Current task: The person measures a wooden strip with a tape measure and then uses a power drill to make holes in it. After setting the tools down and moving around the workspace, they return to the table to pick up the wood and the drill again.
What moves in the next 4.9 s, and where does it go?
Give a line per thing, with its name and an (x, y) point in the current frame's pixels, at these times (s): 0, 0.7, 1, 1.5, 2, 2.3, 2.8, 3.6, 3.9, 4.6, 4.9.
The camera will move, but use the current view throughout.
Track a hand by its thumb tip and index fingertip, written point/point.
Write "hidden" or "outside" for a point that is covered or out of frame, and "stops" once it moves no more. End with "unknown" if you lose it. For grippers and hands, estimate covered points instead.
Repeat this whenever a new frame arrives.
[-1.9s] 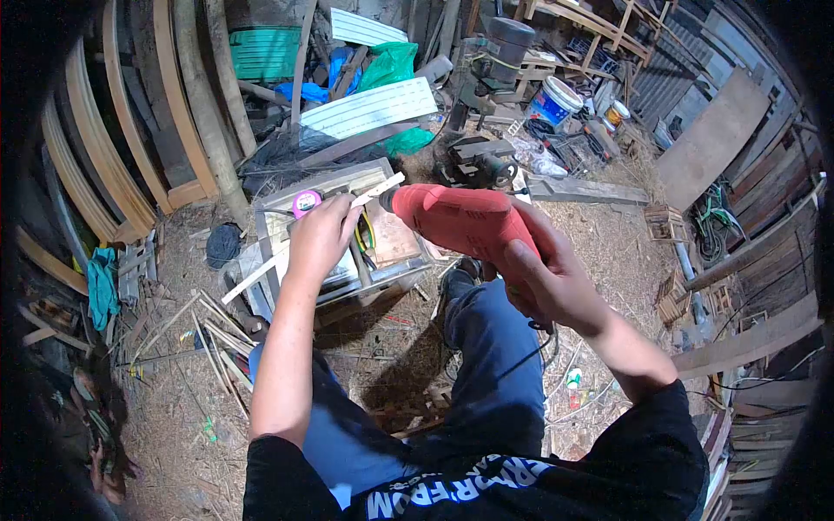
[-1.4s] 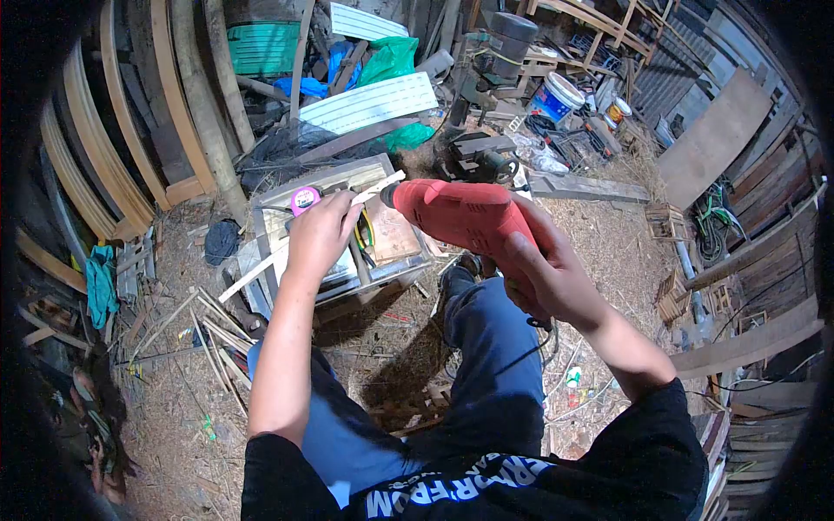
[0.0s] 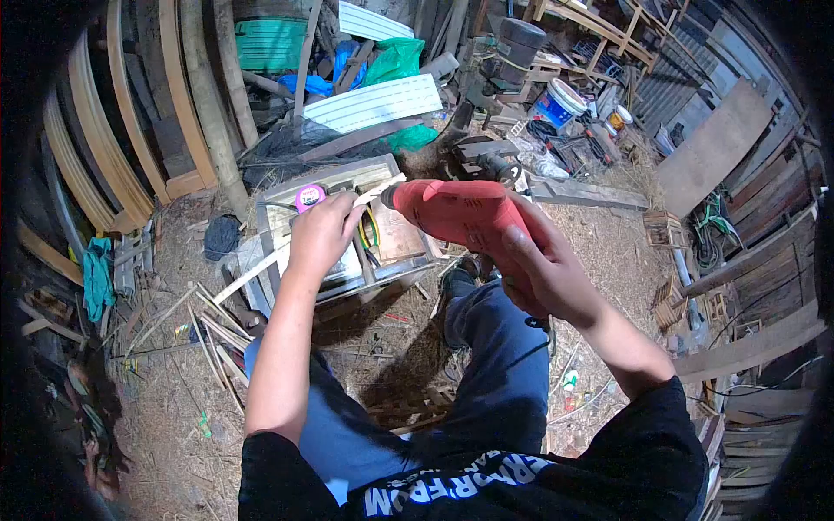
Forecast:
red corded power drill: (464, 215) (444, 224) (425, 224) (401, 220) (394, 211) (387, 218) (379, 220) (378, 220) (381, 216) (390, 214) (390, 212)
thin pale wooden strip: (280, 254) (293, 268) (299, 279) (299, 274) (292, 275) (291, 278) (291, 278) (291, 278) (291, 278) (298, 278) (298, 278)
left hand: (362, 208)/(352, 200) (368, 244)/(354, 234) (368, 257)/(360, 247) (363, 259)/(355, 251) (338, 231)/(336, 223) (337, 232)/(324, 217) (336, 231)/(324, 214) (336, 232)/(324, 214) (340, 232)/(328, 216) (351, 233)/(340, 217) (349, 232)/(338, 216)
right hand: (503, 229)/(483, 199) (467, 209)/(449, 202) (435, 203)/(428, 208) (407, 206)/(407, 211) (404, 195)/(402, 200) (395, 199)/(396, 206) (381, 198)/(384, 204) (382, 200)/(388, 205) (380, 195)/(387, 201) (392, 193)/(398, 201) (392, 191)/(398, 198)

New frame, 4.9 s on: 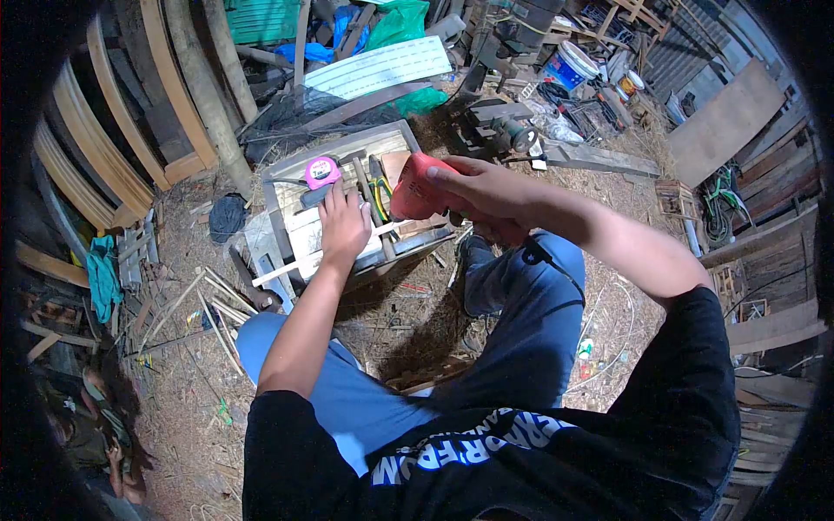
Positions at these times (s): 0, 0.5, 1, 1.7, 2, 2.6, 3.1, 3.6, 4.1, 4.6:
right hand: (423, 168)/(424, 172) (420, 161)/(418, 172) (415, 163)/(420, 176) (406, 158)/(426, 190) (423, 198)/(447, 205) (437, 202)/(453, 200) (434, 210)/(446, 213) (431, 206)/(444, 204) (438, 207)/(450, 209) (437, 211)/(451, 211)

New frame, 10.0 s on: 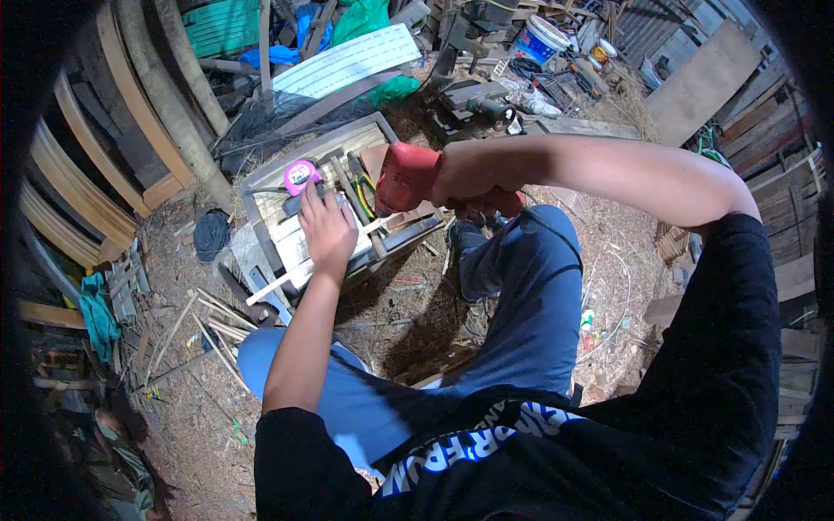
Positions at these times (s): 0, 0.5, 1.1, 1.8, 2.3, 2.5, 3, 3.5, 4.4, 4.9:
right hand: (435, 203)/(448, 205) (432, 201)/(447, 204) (438, 204)/(452, 201) (437, 202)/(445, 202) (439, 202)/(446, 200) (435, 202)/(442, 198) (438, 202)/(444, 200) (439, 202)/(443, 199) (424, 203)/(419, 186) (421, 206)/(406, 186)

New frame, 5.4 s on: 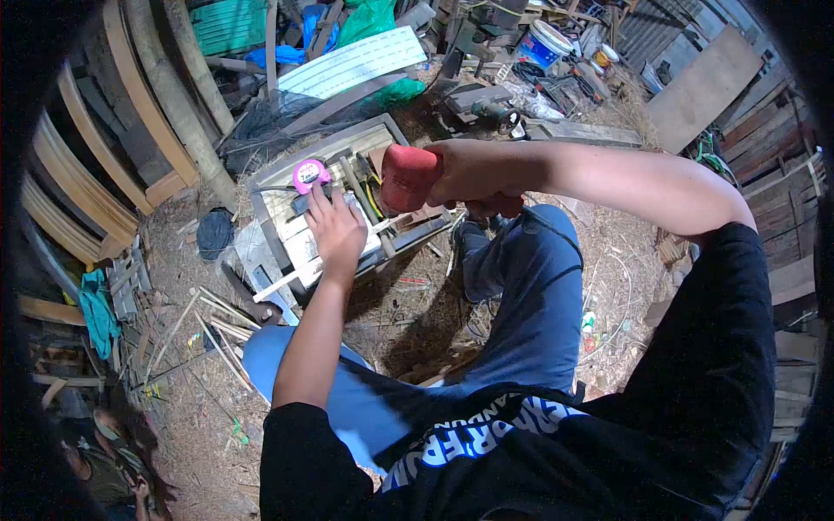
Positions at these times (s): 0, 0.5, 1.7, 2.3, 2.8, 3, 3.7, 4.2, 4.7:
red corded power drill: (410, 177) (409, 178) (410, 182) (414, 181) (413, 175) (413, 189) (412, 179) (408, 177) (497, 137)
right hand: (436, 206)/(420, 184) (437, 206)/(421, 185) (441, 206)/(419, 182) (448, 208)/(424, 187) (449, 200)/(430, 189) (452, 209)/(431, 196) (453, 203)/(432, 191) (445, 210)/(428, 198) (521, 168)/(507, 149)

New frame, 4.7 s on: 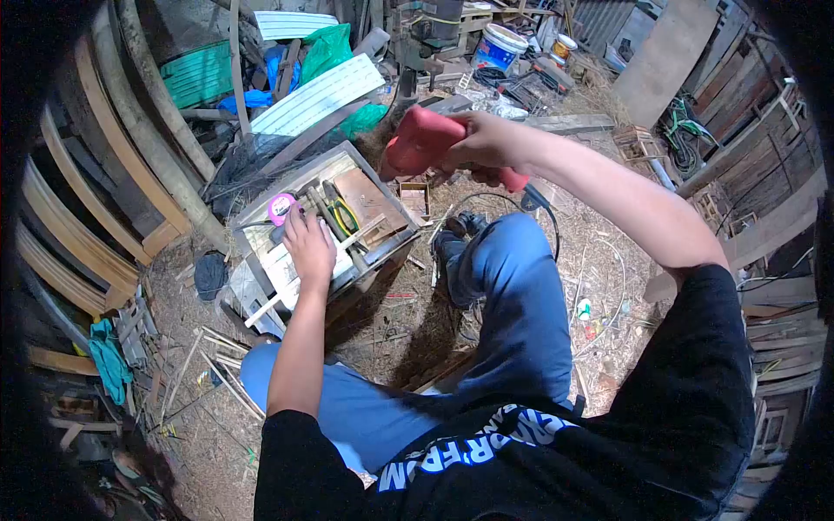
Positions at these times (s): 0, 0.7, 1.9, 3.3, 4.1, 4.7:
red corded power drill: (426, 141) (534, 159) (509, 213) stops
thin pale wooden strip: (293, 288) (300, 269) (300, 269) (300, 269) (300, 269) hidden
left hand: (322, 225)/(312, 213) (363, 221)/(359, 204) (448, 198)/(447, 199) (359, 217)/(348, 231) (310, 158)/(315, 171) (428, 161)/(430, 183)
right hand: (444, 163)/(433, 149) (539, 183)/(533, 161) (502, 217)/(497, 220) (518, 191)/(517, 199) (809, 305)/(791, 299) unknown

